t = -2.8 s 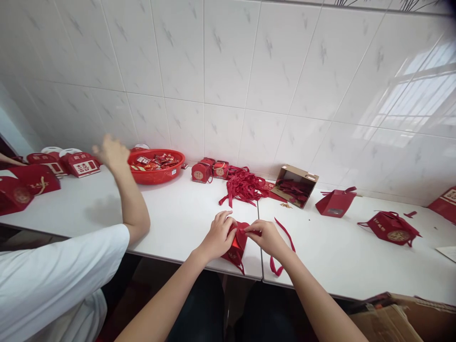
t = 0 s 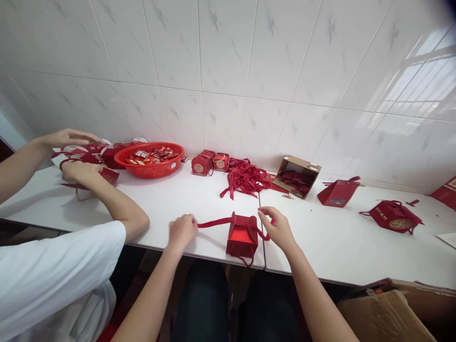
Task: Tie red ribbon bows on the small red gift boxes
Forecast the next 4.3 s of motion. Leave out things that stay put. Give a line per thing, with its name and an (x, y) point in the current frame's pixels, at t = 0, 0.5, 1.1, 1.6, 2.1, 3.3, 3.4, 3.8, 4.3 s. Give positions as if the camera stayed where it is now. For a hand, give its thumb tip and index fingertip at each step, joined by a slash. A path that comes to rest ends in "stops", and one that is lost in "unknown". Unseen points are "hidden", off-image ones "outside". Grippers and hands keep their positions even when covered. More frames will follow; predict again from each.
red ribbon: (222, 221) (243, 224) (245, 224) (244, 228) (244, 226) (251, 220) (252, 222) (261, 214) (256, 216)
left hand: (201, 221)/(200, 223) (237, 222)/(231, 221) (235, 219)/(231, 222) (236, 222)/(232, 226) (220, 220)/(217, 221) (219, 191)/(218, 186) (227, 185)/(226, 183) (247, 180)/(245, 178) (251, 177)/(248, 179)
right hand: (258, 214)/(256, 212) (257, 235)/(259, 222) (262, 220)/(265, 229) (257, 228)/(263, 234) (274, 226)/(278, 231) (295, 201)/(291, 202) (291, 193)/(287, 194) (283, 178)/(278, 178) (274, 176)/(270, 178)

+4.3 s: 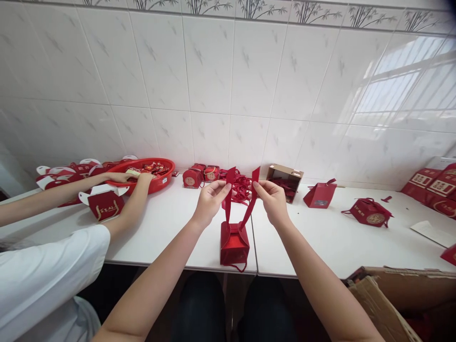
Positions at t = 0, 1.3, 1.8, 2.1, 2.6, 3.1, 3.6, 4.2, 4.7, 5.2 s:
small red hexagonal gift box: (234, 243) (234, 243) (234, 243) (234, 243) (234, 244) (236, 248) (235, 254) (235, 251) stops
red ribbon: (241, 220) (235, 214) (236, 234) (234, 232) (234, 235) (235, 234) (235, 237) stops
left hand: (233, 186)/(233, 188) (208, 214)/(209, 201) (195, 239)/(193, 236) (224, 232)/(220, 228) (217, 230)/(215, 231) (230, 233)/(234, 237) (229, 241)/(239, 236) (224, 240)/(229, 241) (222, 235)/(220, 243) (220, 237)/(215, 242)
right hand: (254, 184)/(251, 186) (270, 212)/(265, 209) (281, 230)/(281, 225) (250, 229)/(248, 226) (253, 234)/(258, 240) (242, 233)/(243, 240) (238, 241)/(238, 245) (244, 243)/(242, 245) (248, 239)/(249, 242) (252, 241)/(253, 244)

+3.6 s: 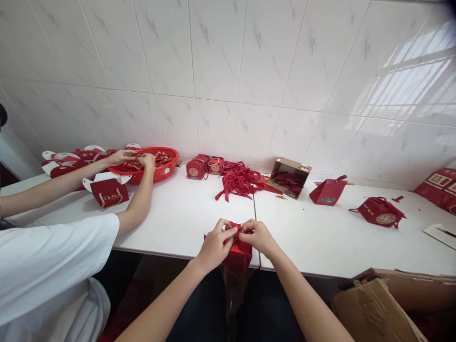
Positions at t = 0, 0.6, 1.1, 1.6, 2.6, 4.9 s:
small red hexagonal gift box: (239, 248) (238, 244) (236, 243) (236, 243) (269, 245) hidden
red ribbon: (238, 231) (237, 233) (237, 232) (237, 233) (267, 234) hidden
small red hexagonal gift box: (197, 169) (197, 169) (197, 169) (197, 169) (197, 169) (195, 186)
left hand: (233, 234)/(242, 230) (227, 232)/(232, 234) (225, 227)/(223, 235) (223, 230)/(218, 234) (230, 236)/(231, 221) (200, 202)/(183, 193)
right hand: (241, 235)/(241, 239) (247, 237)/(245, 238) (252, 233)/(253, 236) (256, 235)/(257, 239) (274, 254)/(278, 226) (223, 196)/(223, 195)

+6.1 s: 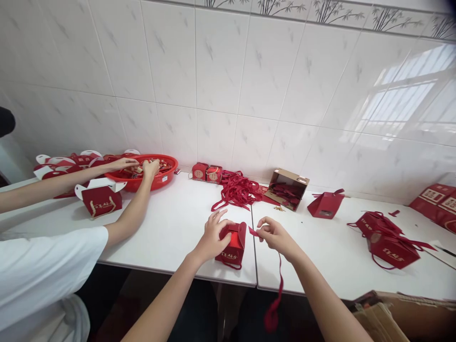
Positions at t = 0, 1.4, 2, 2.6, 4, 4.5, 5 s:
red ribbon: (279, 276) (256, 222) (246, 242) (237, 235) (236, 233) stops
left hand: (228, 234)/(235, 226) (226, 235)/(226, 223) (218, 231)/(214, 226) (220, 226)/(220, 228) (220, 229)/(218, 234) (213, 233)/(215, 243) (200, 229)/(203, 225)
right hand: (256, 229)/(260, 229) (277, 205)/(273, 204) (230, 226)/(228, 235) (226, 226)/(223, 230) (256, 233)/(256, 239) (258, 240)/(254, 246) (267, 239)/(274, 232)

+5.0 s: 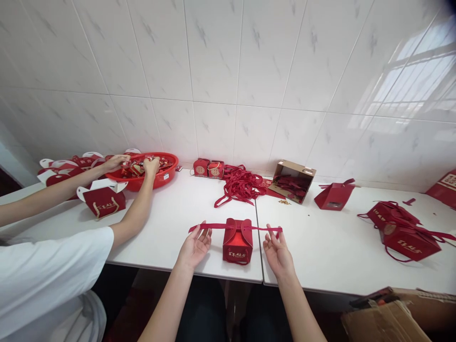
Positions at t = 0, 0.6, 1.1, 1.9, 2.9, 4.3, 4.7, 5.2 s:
small red hexagonal gift box: (237, 241) (237, 241) (237, 241) (237, 243) (237, 245) (239, 242) (239, 243) (240, 253)
red ribbon: (239, 227) (239, 228) (242, 224) (244, 220) (241, 207) (240, 230) (239, 233) (241, 235)
left hand: (202, 226)/(205, 222) (196, 227)/(197, 225) (215, 191)/(215, 188) (228, 186)/(229, 183) (237, 198)/(238, 194) (233, 227)/(227, 227) (222, 223)/(219, 225) (235, 235)/(239, 241)
right hand: (271, 235)/(279, 227) (279, 230)/(277, 230) (272, 203)/(270, 200) (262, 190)/(259, 191) (254, 202)/(244, 204) (250, 229)/(251, 222) (256, 233)/(262, 233) (253, 232)/(251, 238)

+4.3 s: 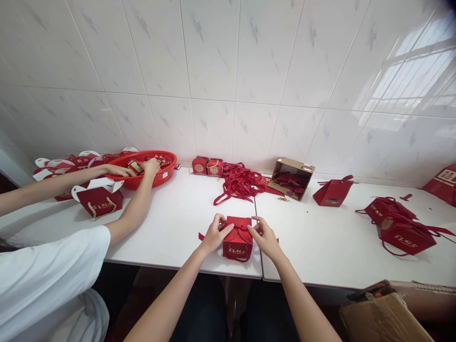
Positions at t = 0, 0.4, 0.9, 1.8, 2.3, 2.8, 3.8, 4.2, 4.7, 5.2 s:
small red hexagonal gift box: (238, 238) (239, 240) (239, 249) (239, 249) (237, 245) (236, 249) (232, 249) (245, 252) (364, 207) (364, 207)
red ribbon: (239, 227) (238, 230) (240, 232) (239, 230) (238, 230) (235, 233) (235, 236) (245, 239) (371, 199) (371, 199)
left hand: (232, 224)/(226, 224) (221, 220)/(218, 222) (233, 232)/(238, 238) (235, 235)/(244, 238) (225, 234)/(228, 235) (227, 229)/(228, 237) (220, 232)/(215, 237) (228, 236)/(227, 224) (223, 244)/(224, 231) (223, 223)/(222, 219)
right hand: (248, 226)/(250, 219) (255, 229)/(261, 230) (252, 228)/(250, 234) (244, 239)/(242, 238) (251, 239)/(250, 240) (253, 236)/(255, 241) (255, 244)/(257, 249) (255, 271)/(255, 233) (313, 249)/(323, 242) (257, 239)/(258, 225)

